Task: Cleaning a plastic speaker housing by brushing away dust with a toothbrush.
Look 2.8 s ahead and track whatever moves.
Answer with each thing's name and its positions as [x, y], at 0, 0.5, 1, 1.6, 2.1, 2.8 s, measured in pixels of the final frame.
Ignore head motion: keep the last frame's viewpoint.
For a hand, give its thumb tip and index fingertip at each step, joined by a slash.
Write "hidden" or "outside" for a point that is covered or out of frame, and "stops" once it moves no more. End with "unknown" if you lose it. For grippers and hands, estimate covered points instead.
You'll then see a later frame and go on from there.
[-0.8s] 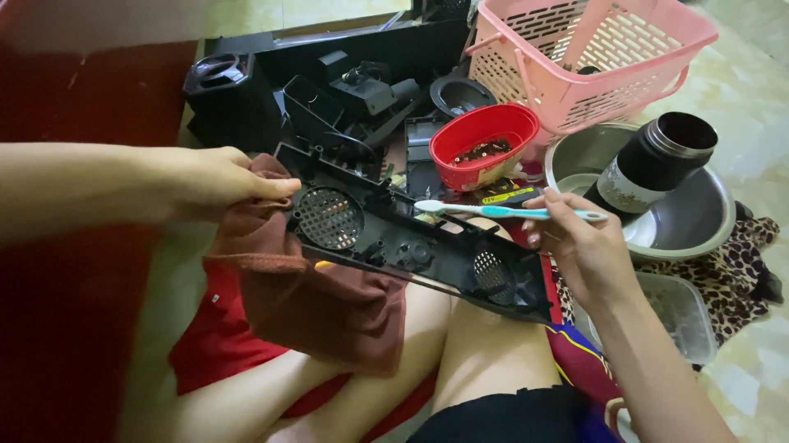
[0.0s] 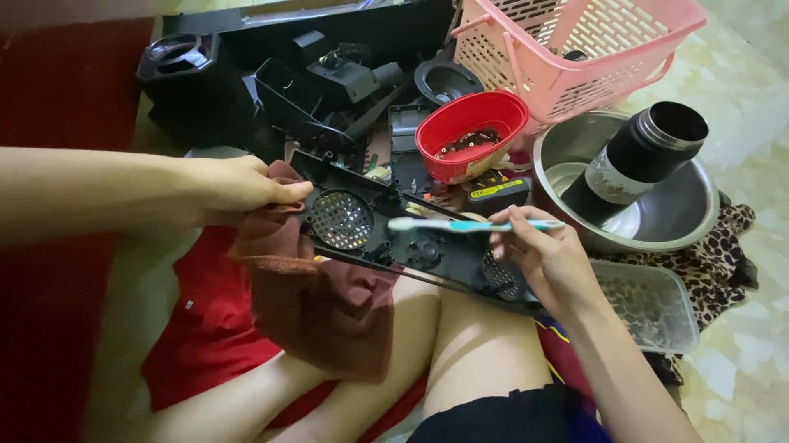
white and teal toothbrush: [475, 225] [473, 231] [472, 227] [472, 227] [430, 227] [426, 229]
black plastic speaker panel with round grilles: [419, 240] [416, 243] [404, 245] [406, 239] [412, 245] [414, 248]
brown cloth: [314, 285] [310, 288] [298, 286] [297, 284] [309, 290] [312, 291]
left hand: [313, 196]/[297, 212] [312, 200]/[293, 213] [283, 202]/[268, 229] [287, 188]/[272, 202] [306, 205]/[289, 219] [309, 209]/[296, 227]
right hand: [511, 207]/[495, 216] [510, 218]/[494, 224] [508, 216]/[491, 217] [509, 218]/[499, 210] [465, 218]/[458, 214] [463, 221]/[453, 215]

